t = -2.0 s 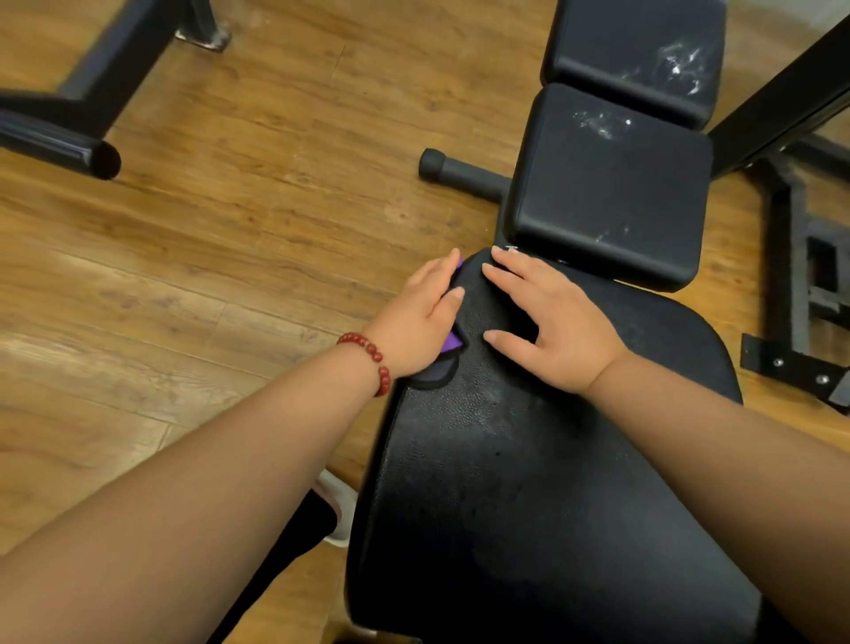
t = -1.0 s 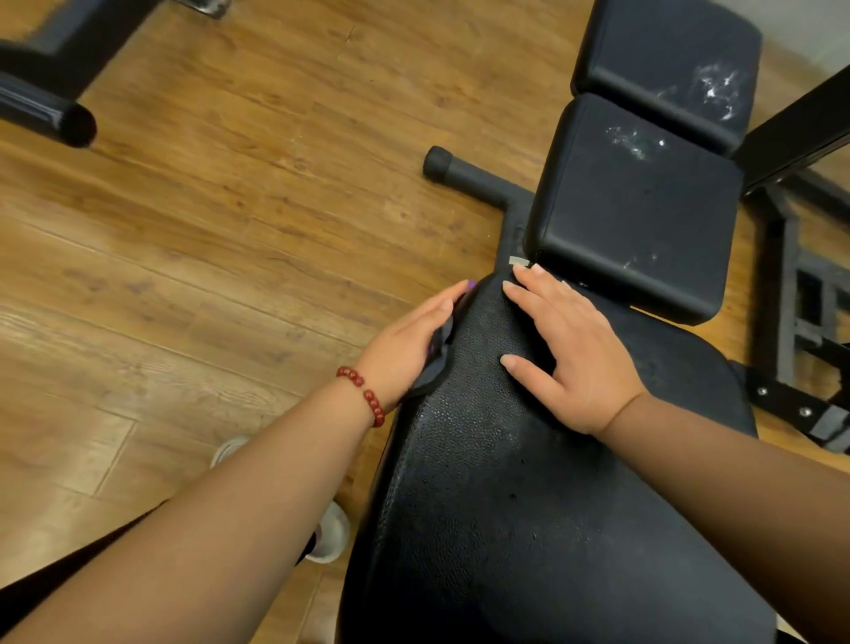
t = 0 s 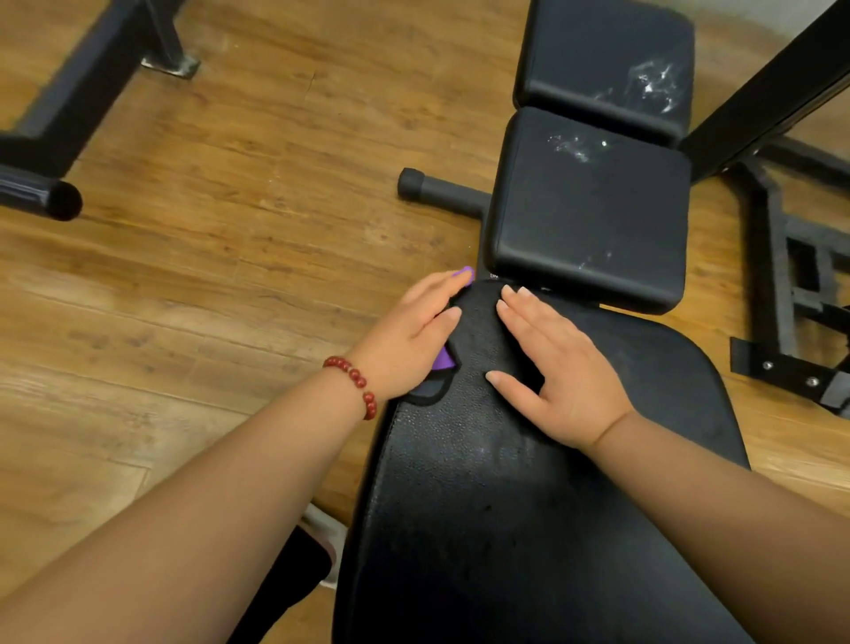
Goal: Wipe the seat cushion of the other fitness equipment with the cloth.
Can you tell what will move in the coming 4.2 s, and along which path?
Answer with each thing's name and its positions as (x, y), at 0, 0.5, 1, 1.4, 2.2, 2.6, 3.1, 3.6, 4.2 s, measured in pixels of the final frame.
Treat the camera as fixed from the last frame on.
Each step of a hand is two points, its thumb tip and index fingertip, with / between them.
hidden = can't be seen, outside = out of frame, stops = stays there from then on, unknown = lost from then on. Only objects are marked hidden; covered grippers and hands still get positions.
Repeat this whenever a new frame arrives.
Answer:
purple and dark gray cloth: (440, 363) (445, 374) (479, 321) (555, 426) (600, 516) (724, 484) (723, 464) (727, 445) (734, 474)
left hand: (457, 310)/(469, 276) (458, 325)/(475, 291) (486, 362)/(487, 304) (581, 476)/(582, 409) (572, 456)/(576, 404) (699, 425)/(702, 384) (734, 387)/(711, 343) stops
right hand: (489, 368)/(500, 300) (490, 367)/(502, 301) (533, 398)/(546, 330) (631, 507)/(637, 442) (609, 504)/(617, 442) (753, 484)/(747, 428) (743, 414)/(721, 393) (730, 396)/(721, 357) (729, 418)/(734, 378)

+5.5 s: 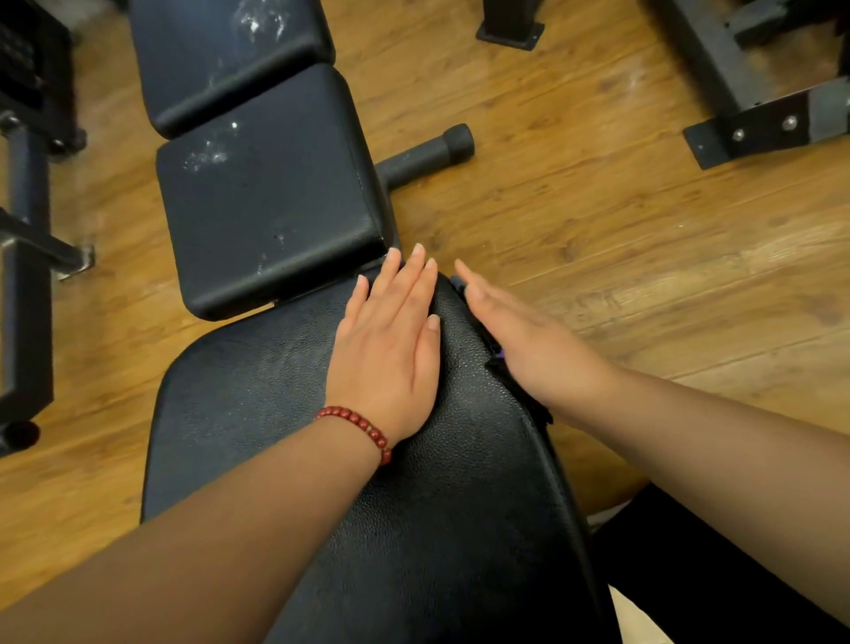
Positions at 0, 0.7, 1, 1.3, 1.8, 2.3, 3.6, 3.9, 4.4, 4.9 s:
purple and dark gray cloth: (501, 360) (509, 352) (500, 340) (513, 376) (500, 376) (530, 406) (537, 420) (521, 408) (531, 452) (556, 496)
left hand: (427, 313)/(429, 259) (429, 313)/(430, 258) (429, 314)/(430, 259) (431, 314)/(415, 272) (454, 349)/(421, 274) (466, 351)/(456, 289) (473, 352)/(463, 303) (464, 373)/(453, 318) (490, 425)/(463, 345) (502, 433)/(475, 349)
right hand: (458, 283)/(439, 264) (480, 310)/(452, 300) (470, 303)/(439, 294) (494, 331)/(471, 290) (484, 336)/(466, 290) (515, 354)/(486, 318) (526, 391)/(513, 342) (511, 371)/(494, 318) (521, 414)/(518, 355) (542, 443)/(531, 392)

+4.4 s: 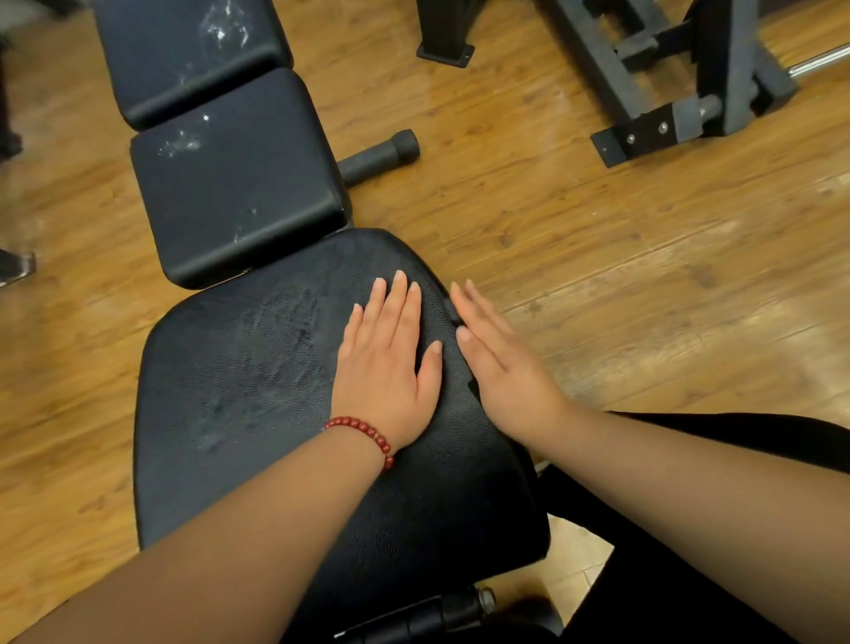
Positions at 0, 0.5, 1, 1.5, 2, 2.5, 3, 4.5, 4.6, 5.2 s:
purple and dark gray cloth: (465, 356) (483, 382) (486, 367) (488, 360) (491, 366) (494, 398) (493, 425) (514, 433) (515, 430) (532, 463)
left hand: (433, 339)/(411, 286) (443, 344)/(421, 288) (445, 347)/(428, 287) (442, 345)/(428, 288) (440, 346)/(428, 287) (441, 349)/(428, 301) (459, 395)/(434, 329) (473, 407)/(463, 346) stops
right hand: (457, 329)/(451, 283) (472, 346)/(461, 307) (470, 321)/(454, 292) (461, 307)/(439, 294) (472, 315)/(445, 318) (491, 382)/(480, 338) (489, 390)/(482, 342) (507, 392)/(495, 358) (512, 388)/(496, 358) (524, 408)/(504, 382)

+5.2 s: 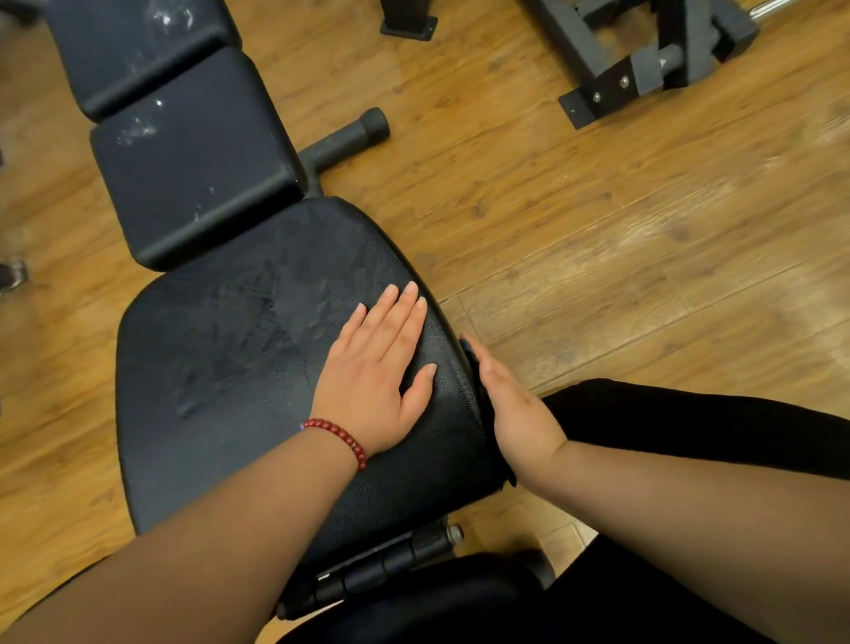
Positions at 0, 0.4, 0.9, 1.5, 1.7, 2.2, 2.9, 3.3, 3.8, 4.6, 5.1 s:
purple and dark gray cloth: (485, 402) (480, 400) (472, 444) (480, 479) (483, 473) (490, 469) (366, 395) (252, 347) (171, 250) (158, 169) (209, 186)
left hand: (428, 355)/(416, 296) (428, 352)/(416, 299) (437, 391)/(413, 332) (446, 397)/(415, 331) (448, 397)/(413, 332) (449, 397)/(415, 332) (290, 433)/(293, 390) (197, 376)/(205, 354) (89, 269)/(109, 250) (35, 154)/(79, 157) (145, 189)/(142, 170)
right hand: (476, 352)/(455, 329) (491, 374)/(472, 347) (480, 405)/(482, 360) (499, 410)/(490, 385) (504, 401)/(491, 389) (472, 387)/(478, 356) (369, 432)/(332, 405) (247, 366)/(240, 354) (164, 250)/(171, 245) (121, 142)/(124, 137) (209, 181)/(191, 158)

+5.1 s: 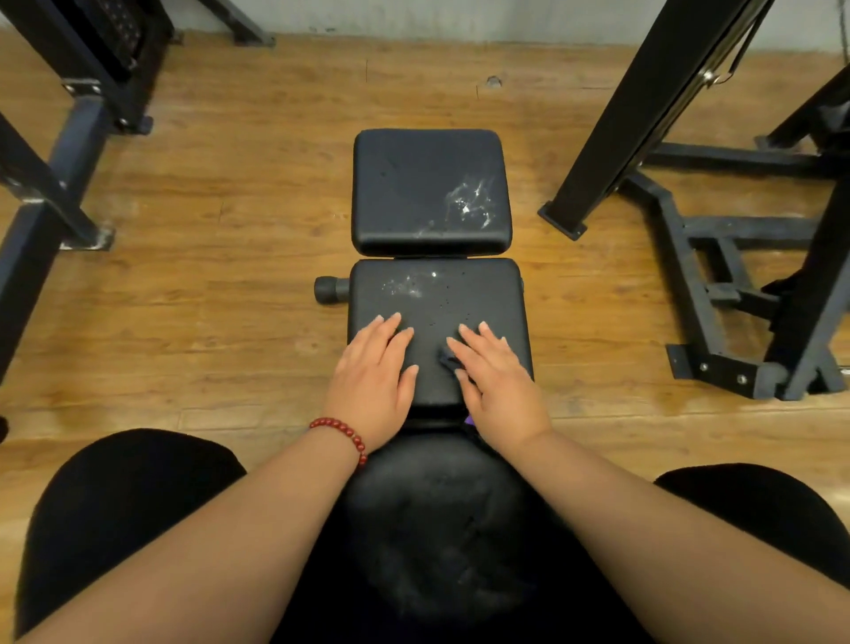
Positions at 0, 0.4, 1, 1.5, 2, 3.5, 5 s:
purple and dark gray cloth: (458, 378) (482, 346) (482, 348) (500, 347) (540, 416) hidden (502, 328)
left hand: (411, 364)/(405, 335) (410, 374)/(401, 335) (412, 371)/(405, 321) (413, 371)/(405, 322) (415, 365)/(403, 329) (421, 335)/(400, 289) (424, 323)/(402, 274)
right hand: (460, 375)/(453, 347) (462, 395)/(458, 359) (493, 395)/(471, 362) (472, 390)/(480, 363) (452, 402)/(471, 365) (470, 386)/(497, 350) (462, 334)/(492, 290)

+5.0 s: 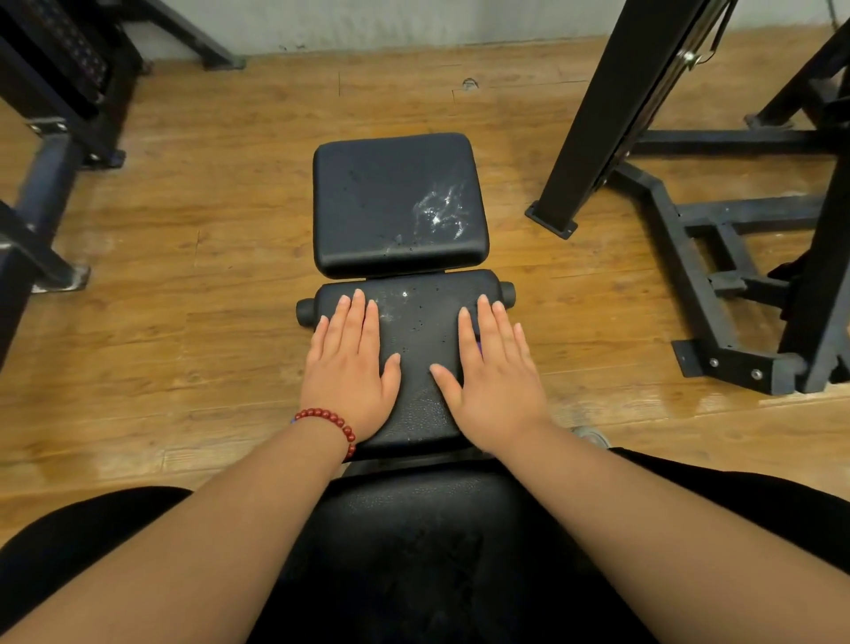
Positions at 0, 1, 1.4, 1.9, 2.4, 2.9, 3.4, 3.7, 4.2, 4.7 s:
purple and dark gray cloth: (482, 348) (483, 346) (472, 338) (459, 328) (447, 319) (471, 327) (496, 336) (512, 341) (514, 360) (490, 377)
left hand: (393, 350)/(368, 296) (394, 353)/(367, 298) (394, 352)/(367, 297) (393, 350)/(367, 299) (392, 350)/(366, 303) (392, 349)/(366, 303) (392, 349)/(367, 300) (388, 352)/(367, 303) (379, 385)/(358, 323) (365, 382)/(357, 326)
right hand: (436, 359)/(468, 305) (440, 367)/(473, 313) (428, 310)/(461, 258) (422, 326)/(428, 276) (440, 384)/(424, 340) (457, 392)/(433, 361) (458, 398)/(435, 374) (450, 405)/(427, 372) (448, 427)/(421, 391) (473, 440)/(433, 404)

